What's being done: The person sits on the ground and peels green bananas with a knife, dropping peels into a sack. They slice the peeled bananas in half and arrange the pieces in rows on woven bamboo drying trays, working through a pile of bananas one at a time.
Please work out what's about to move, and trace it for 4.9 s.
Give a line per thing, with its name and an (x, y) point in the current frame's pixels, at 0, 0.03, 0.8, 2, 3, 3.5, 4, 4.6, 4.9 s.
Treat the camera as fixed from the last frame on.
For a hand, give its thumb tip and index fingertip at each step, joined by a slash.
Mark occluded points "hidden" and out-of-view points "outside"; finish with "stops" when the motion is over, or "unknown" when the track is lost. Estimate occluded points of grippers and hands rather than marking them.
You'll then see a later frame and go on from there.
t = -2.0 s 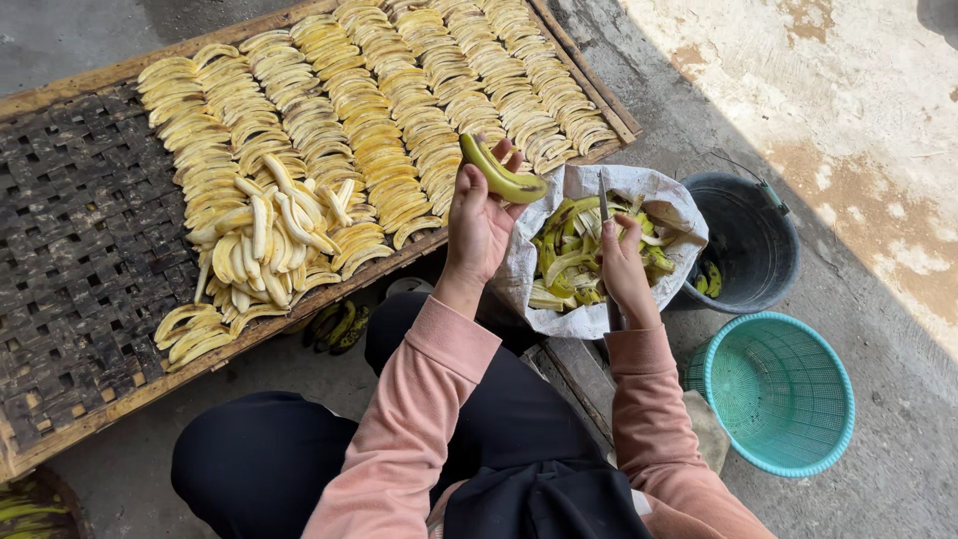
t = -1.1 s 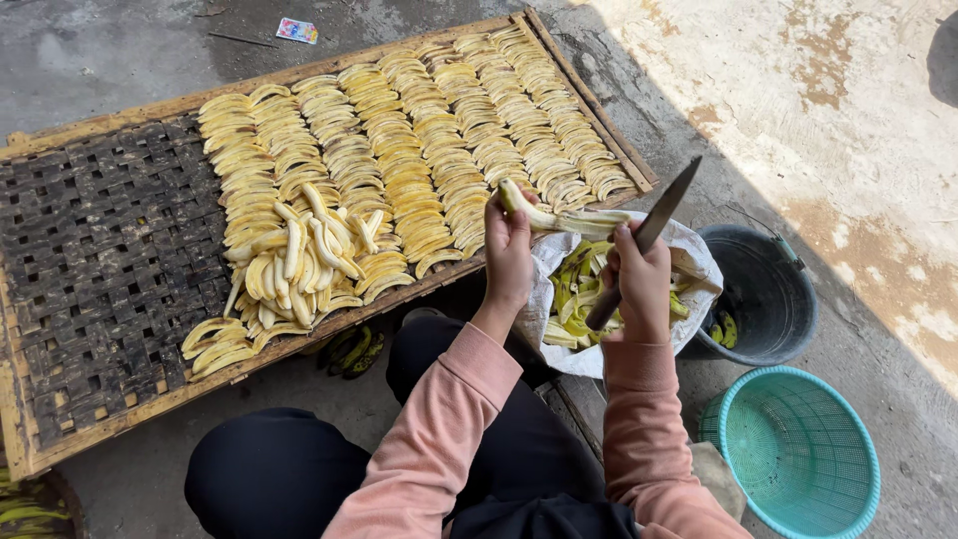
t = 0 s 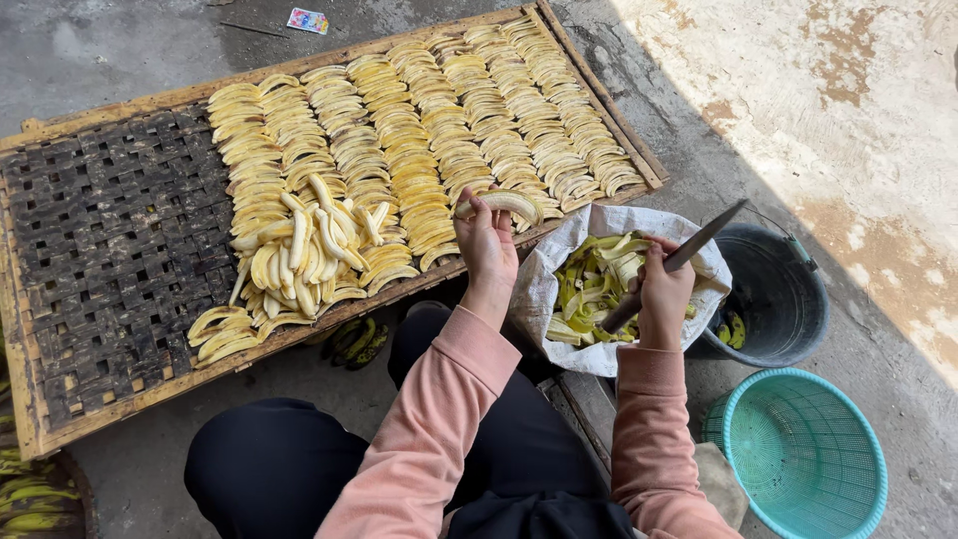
kitchen knife: (677, 260) (671, 261) hidden (717, 267) (587, 272) (523, 275) (519, 265) (514, 254) (537, 179)
banana: (501, 202) (502, 203) (574, 233) (711, 246) (499, 234) (503, 237) (509, 244) (478, 232) (402, 213)
left hand: (478, 196)/(474, 186) (486, 197)/(479, 188) (573, 237)/(585, 215) (610, 246)/(609, 232) (455, 198)/(488, 181) (457, 188)/(486, 177) (469, 200)/(495, 206) (449, 193)/(478, 177) (366, 193)/(382, 185)
right hand: (654, 241)/(648, 235) (646, 241)/(648, 231) (702, 226)/(703, 221) (669, 253)/(677, 244) (541, 292)/(546, 245) (533, 291)/(524, 254) (524, 272)/(513, 244) (496, 241)/(492, 196) (540, 201)/(545, 137)

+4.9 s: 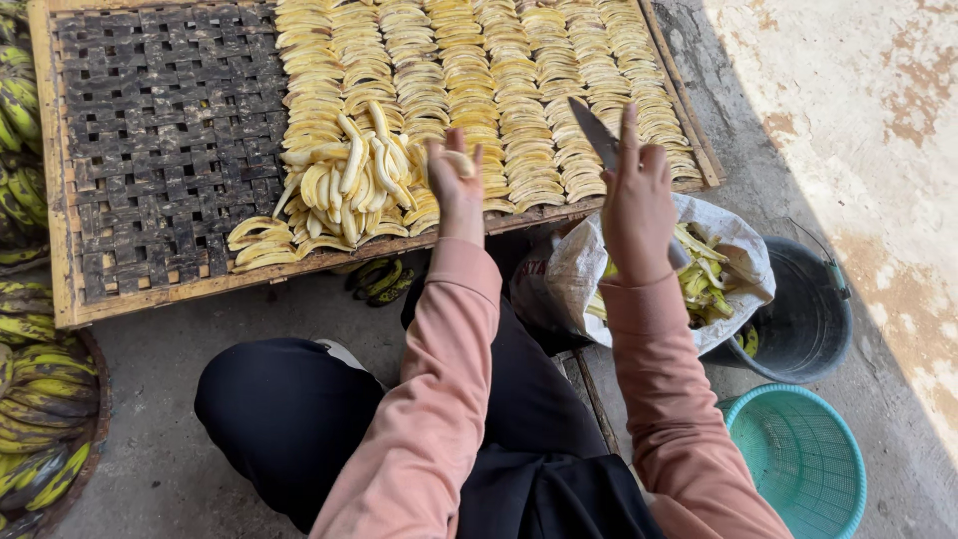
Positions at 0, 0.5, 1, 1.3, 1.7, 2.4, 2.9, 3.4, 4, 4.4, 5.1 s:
kitchen knife: (611, 153) (660, 351) (696, 497) (759, 518) (752, 448) (739, 324) (709, 287) (670, 240) (684, 243) (666, 278) (654, 247)
banana: hidden (671, 481) (658, 489) (723, 486) (731, 351) (684, 317) (666, 234) (650, 226) (663, 218) (640, 195) (612, 199)
banana: hidden (672, 480) (666, 486) (733, 482) (732, 347) hidden hidden hidden hidden hidden hidden
left hand: (423, 133)/(440, 128) (706, 379)/(693, 355) (665, 466)/(638, 416) (710, 450)/(694, 444) (701, 310)/(707, 298) (671, 327)/(678, 273) (650, 246)/(649, 218) (636, 233)/(657, 211) (634, 217)/(661, 204) (644, 213)/(632, 177) (621, 207)/(613, 193)
right hand: (605, 176)/(633, 110) (751, 459)/(797, 465) (643, 480)/(681, 482) (710, 482)/(748, 474) (706, 337)/(743, 344) (693, 310)/(713, 310) (686, 274)/(731, 239) (667, 257)/(695, 223) (715, 232)/(674, 234) (696, 253)/(657, 257) (639, 242)/(650, 222)

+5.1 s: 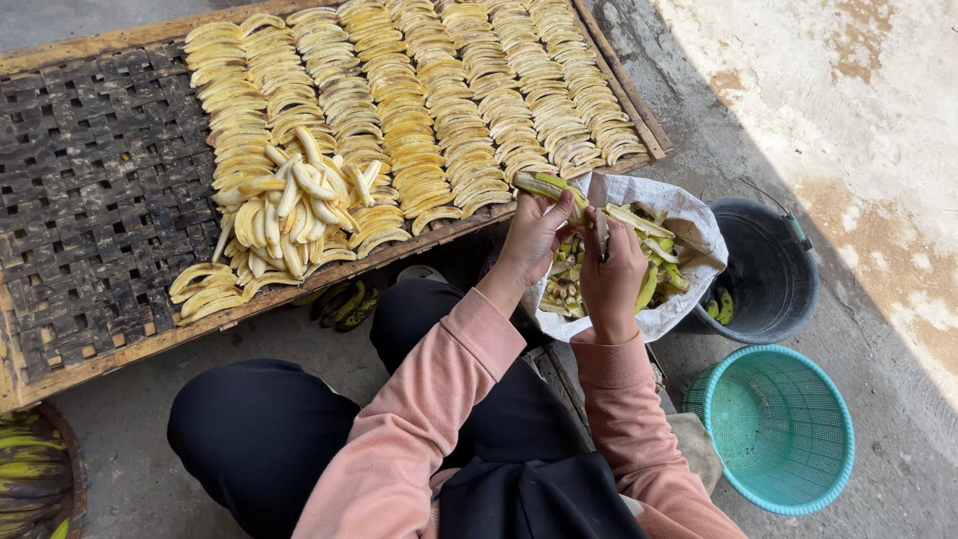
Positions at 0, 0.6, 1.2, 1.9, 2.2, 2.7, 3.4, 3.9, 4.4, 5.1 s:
kitchen knife: (602, 232) (676, 215) (668, 215) (699, 225) (627, 233) (525, 243) (525, 189) (526, 147) (681, 246) (640, 296)
banana: (551, 190) (578, 231) (605, 218) (543, 231) (523, 221) (521, 226) (513, 213) (454, 178) hidden hidden
left hand: (567, 195)/(559, 181) (589, 237)/(596, 233) (581, 213)/(578, 202) (546, 176)/(562, 174) (486, 172)/(508, 165) (482, 176)/(505, 177) (483, 168)/(516, 182) (447, 134)/(453, 132) (491, 135)/(490, 133) (611, 238)/(610, 207)
right hand: (587, 229)/(593, 208) (664, 200)/(661, 193) (634, 210)/(617, 202) (676, 200)/(681, 189) (560, 272)/(566, 225) (539, 267)/(533, 226) (523, 225)/(520, 191) (544, 164)/(530, 102) (654, 268)/(682, 263) (657, 246)/(677, 213)

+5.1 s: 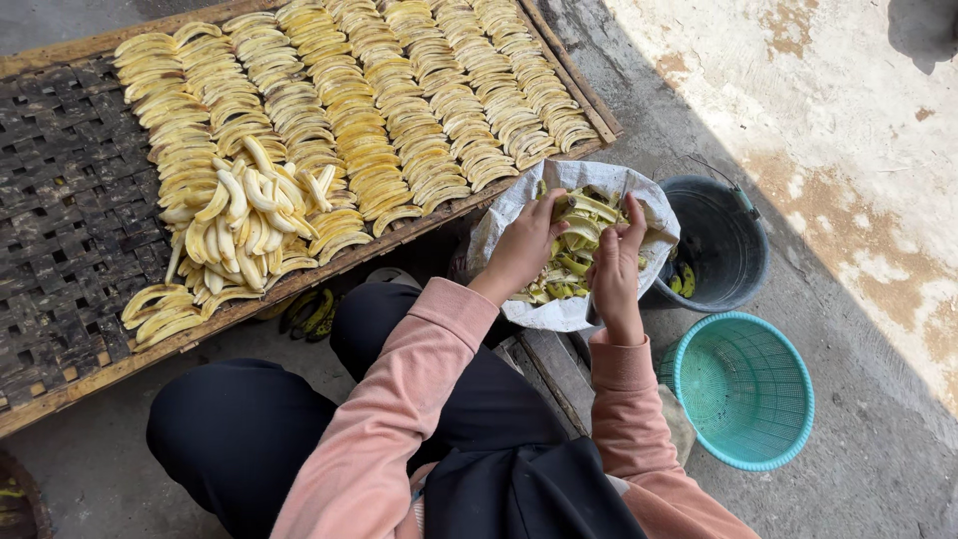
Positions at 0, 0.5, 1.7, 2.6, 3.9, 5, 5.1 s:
kitchen knife: (602, 277) (584, 203) (542, 217) (609, 193) (498, 231) (570, 207) (645, 236)
banana: (576, 210) (564, 203) (509, 190) (555, 193) (490, 212) (517, 233) (515, 230)
left hand: (570, 224)/(566, 193) (556, 214)/(565, 190) (534, 187)/(541, 189) (540, 187)/(546, 186) (451, 156)/(470, 156) (544, 217)/(547, 208) (532, 208)/(535, 204)
right hand: (612, 227)/(628, 194) (579, 219)/(587, 198) (541, 235)/(560, 200) (579, 179)/(572, 181) (507, 253)/(504, 211) (566, 227)/(600, 173) (627, 265)/(662, 227)

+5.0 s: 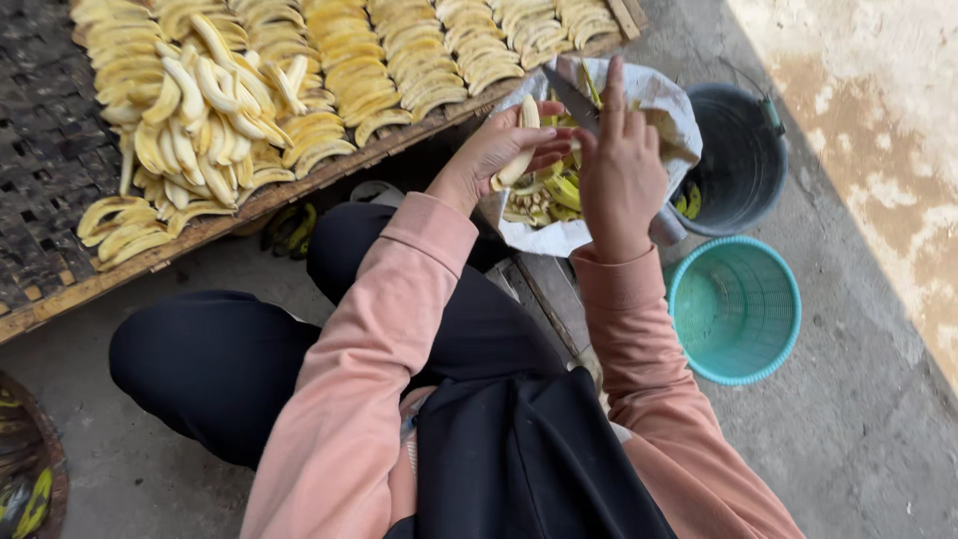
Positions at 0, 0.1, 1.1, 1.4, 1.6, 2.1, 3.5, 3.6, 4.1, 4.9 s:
kitchen knife: (584, 114) (668, 151) (572, 254) hidden hidden hidden hidden hidden hidden hidden
banana: (519, 144) (517, 140) outside (61, 143) (79, 163) (136, 178) (147, 168) (160, 172) hidden hidden
left hand: (552, 125)/(555, 114) (538, 115)/(541, 109) outside (73, 145)/(51, 128) (92, 157)/(54, 140) (143, 171)/(126, 158) (111, 169)/(115, 167) (137, 189)/(131, 184) (190, 169)/(167, 153) (246, 175)/(235, 172)
right hand: (577, 139)/(624, 72) (643, 185)/(690, 141) (565, 283)/(568, 258) (382, 121)/(371, 104) (168, 163)/(137, 149) (189, 167)/(180, 174) (150, 165)/(156, 154) (170, 160)/(168, 153) (267, 152)/(229, 162) (112, 131)/(102, 126)

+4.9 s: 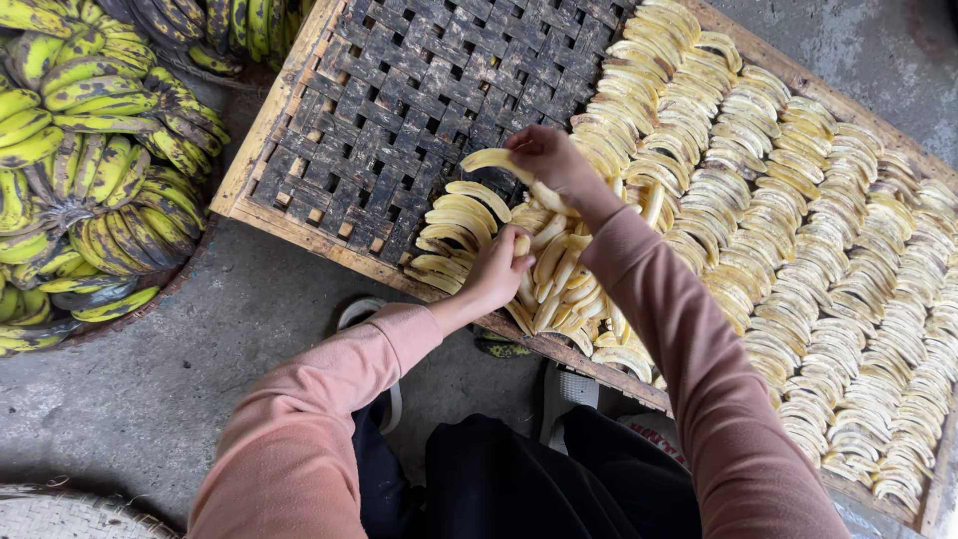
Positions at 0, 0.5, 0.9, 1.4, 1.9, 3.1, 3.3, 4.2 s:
sliced peeled banana: (519, 244) (425, 171) (438, 119) (459, 133) (455, 135) (384, 237) (394, 239) (363, 243)
banana slice: (497, 159) (482, 182) (485, 180) hidden hidden hidden hidden hidden
banana slice: hidden hidden hidden hidden hidden (392, 205) (393, 222) (376, 228)
left hand: (530, 258)/(524, 244) (433, 155)/(427, 133) (455, 117)/(451, 109) (457, 61)/(428, 77) (461, 113)/(454, 109) (361, 217)/(361, 219) (373, 215)/(374, 216) (506, 229)/(507, 204)
right hand: (504, 156)/(501, 145) (485, 177)/(484, 164) (478, 134)/(485, 125) (473, 141)/(474, 114) (458, 150)/(450, 127) (405, 207)/(399, 190) (401, 217)/(390, 202) (625, 258)/(603, 220)

